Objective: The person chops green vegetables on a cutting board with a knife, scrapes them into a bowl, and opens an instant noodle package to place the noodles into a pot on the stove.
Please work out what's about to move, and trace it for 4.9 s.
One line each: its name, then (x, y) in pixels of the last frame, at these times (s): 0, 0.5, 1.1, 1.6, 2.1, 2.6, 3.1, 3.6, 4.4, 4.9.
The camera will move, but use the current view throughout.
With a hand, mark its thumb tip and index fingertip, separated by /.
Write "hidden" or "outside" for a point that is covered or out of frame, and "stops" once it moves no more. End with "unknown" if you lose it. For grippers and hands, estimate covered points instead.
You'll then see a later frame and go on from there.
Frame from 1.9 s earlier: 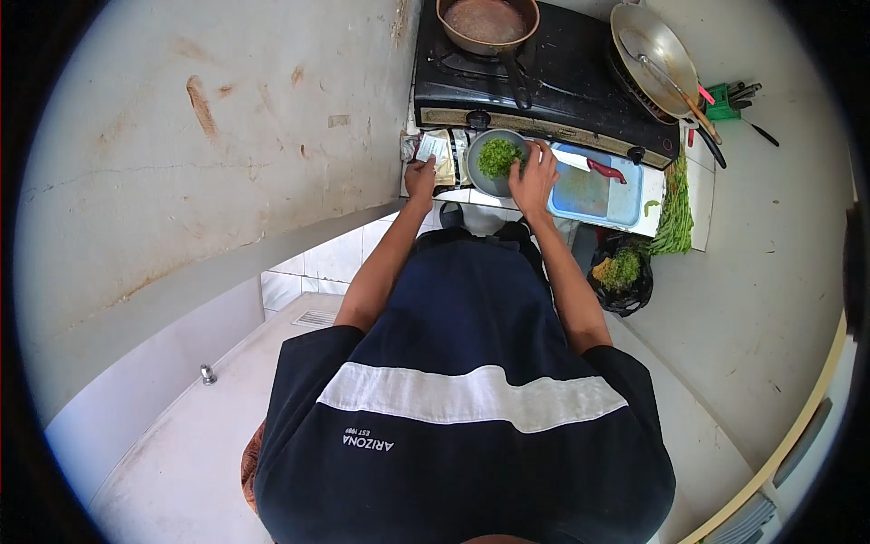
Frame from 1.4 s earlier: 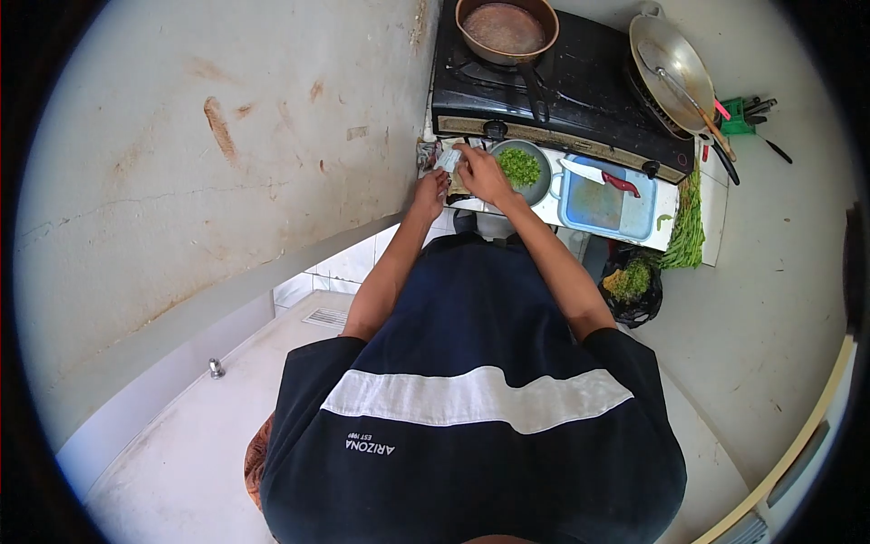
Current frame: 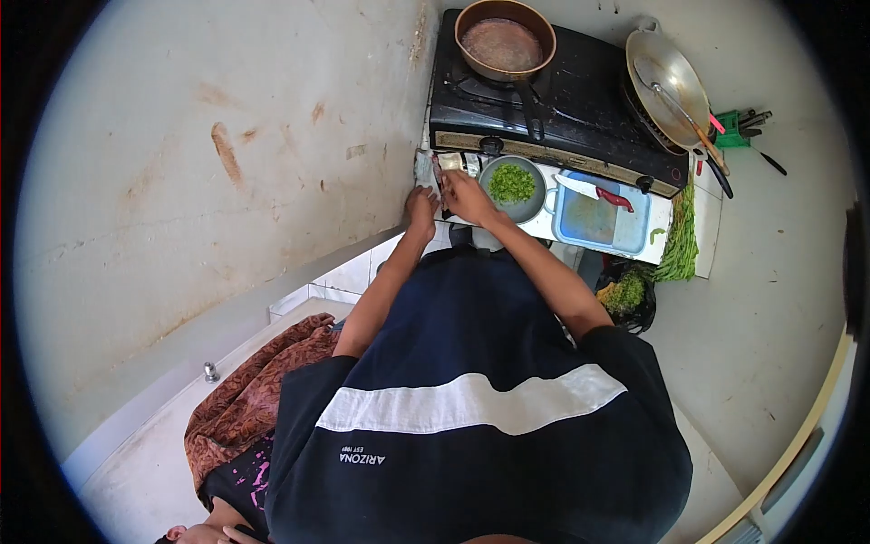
red instant noodle package: (451, 169) (459, 180) (459, 187) (452, 193) (546, 192) (603, 170) (618, 174) (611, 169) (596, 169) (593, 170)
left hand: (429, 183)/(426, 180) (468, 184)/(449, 186) (449, 198)/(450, 193) (437, 205)/(440, 192) (532, 199)/(534, 177) (590, 183)/(602, 159) (600, 189)/(625, 156) (582, 140)/(586, 142) (575, 134)/(574, 132) (566, 136)/(565, 136)
right hand: (448, 186)/(444, 169) (492, 215)/(488, 199) (501, 218)/(496, 206) (504, 215)/(500, 207) (568, 194)/(569, 176) (645, 183)/(628, 169) (637, 178)/(635, 152) (646, 178)/(646, 142) (622, 186)/(619, 176) (627, 180)/(625, 176)

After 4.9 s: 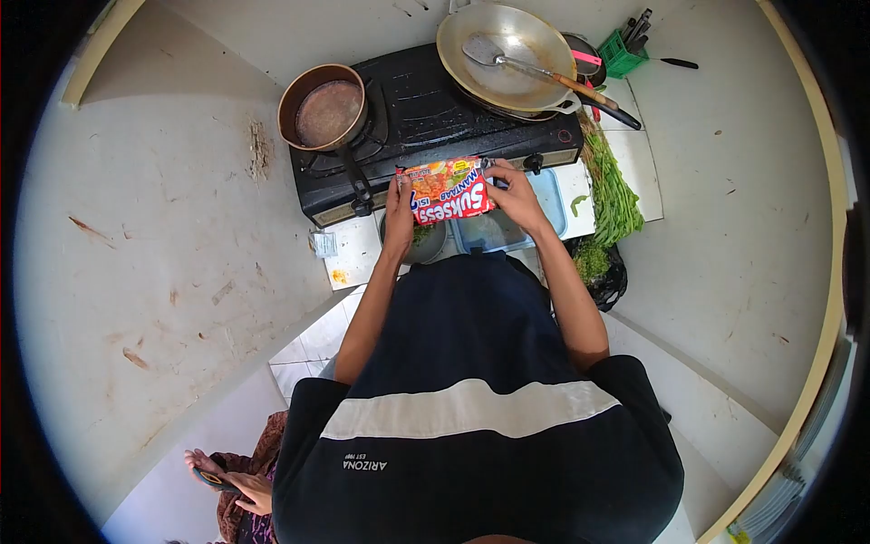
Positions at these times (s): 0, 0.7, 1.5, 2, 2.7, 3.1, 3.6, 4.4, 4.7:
red instant noodle package: (446, 190) (434, 189) (401, 241) (318, 212) (293, 190) (295, 190) (298, 193) (307, 195) (320, 189)
dry yellow noodle block: hidden (492, 174) (459, 143) (376, 91) (313, 92) (320, 112) (324, 116) (295, 132) (295, 132)
left hand: (402, 174)/(412, 169) (393, 179)/(402, 171) (363, 219)/(381, 210) (292, 218)/(307, 203) (270, 197)/(287, 188) (272, 199)/(287, 190) (273, 203)/(289, 192) (286, 200)/(305, 182) (305, 196)/(324, 175)
right hand: (480, 185)/(482, 180) (507, 166)/(506, 177) (490, 129)/(486, 140) (395, 69)/(402, 79) (310, 75)/(320, 65) (320, 95)/(328, 85) (332, 92)/(333, 87) (324, 138)/(319, 131) (348, 194)/(342, 186)

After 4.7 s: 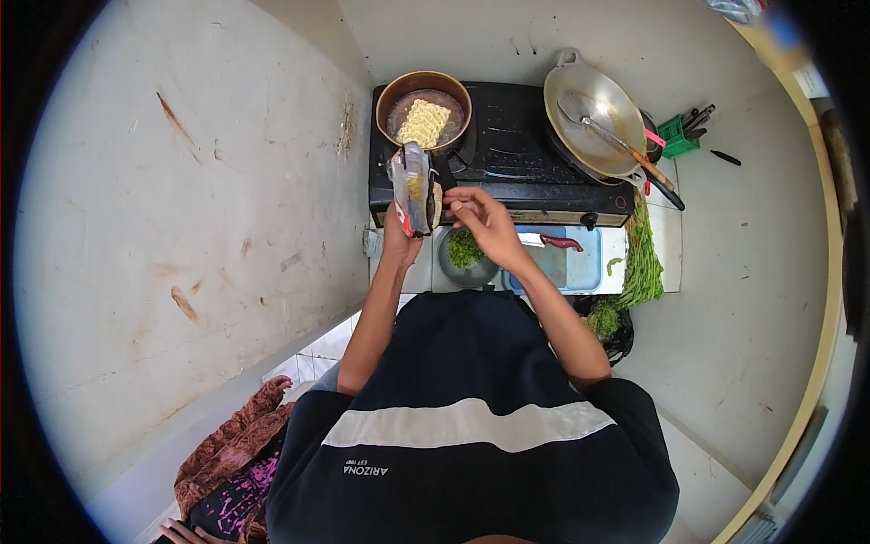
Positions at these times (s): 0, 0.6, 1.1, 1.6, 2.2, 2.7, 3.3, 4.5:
red instant noodle package: (415, 189) (458, 162) (472, 91) (454, 84) (460, 82) (468, 104) (456, 145) (438, 217)
left hand: (400, 192)/(421, 178) (452, 188)/(453, 166) (395, 159)/(404, 155) (399, 165)/(409, 162) (400, 167)/(410, 163) (406, 163)/(414, 159) (443, 148)/(435, 134) (420, 230)/(413, 216)
right hand: (455, 204)/(448, 194) (487, 177)/(465, 172) (498, 73)/(519, 72) (463, 67)/(484, 46) (473, 67)/(495, 46) (502, 97)/(506, 104) (491, 164)/(487, 163) (467, 250)/(468, 240)

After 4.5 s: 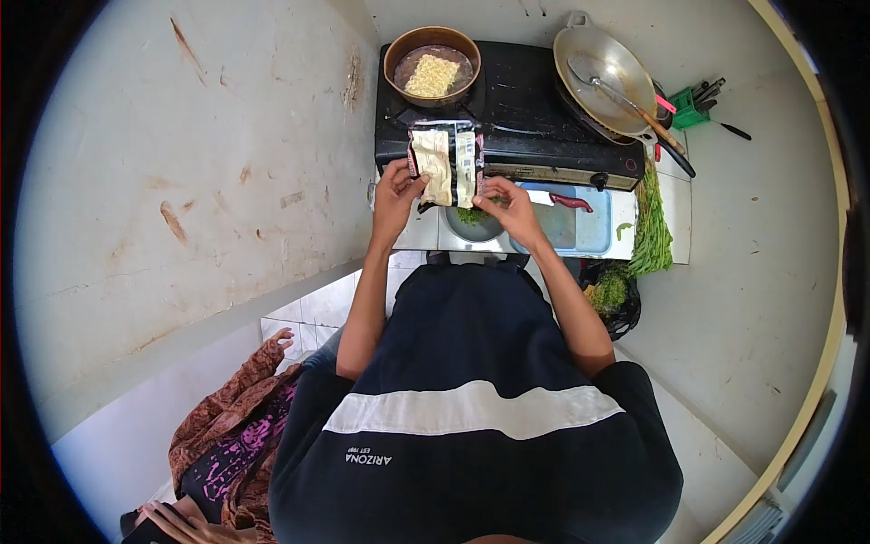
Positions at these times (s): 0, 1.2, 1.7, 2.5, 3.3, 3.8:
red instant noodle package: (446, 165) (415, 195) (411, 200) (416, 201) (416, 201) hidden
left hand: (427, 174)/(421, 161) (399, 203)/(392, 185) (395, 207)/(376, 180) (433, 205)/(416, 174) (570, 227)/(575, 196) (662, 294)/(674, 280)
right hand: (476, 197)/(477, 188) (442, 205)/(442, 191) (443, 215)/(442, 199) (476, 215)/(480, 196) (598, 259)/(605, 246) (650, 338)/(654, 332)

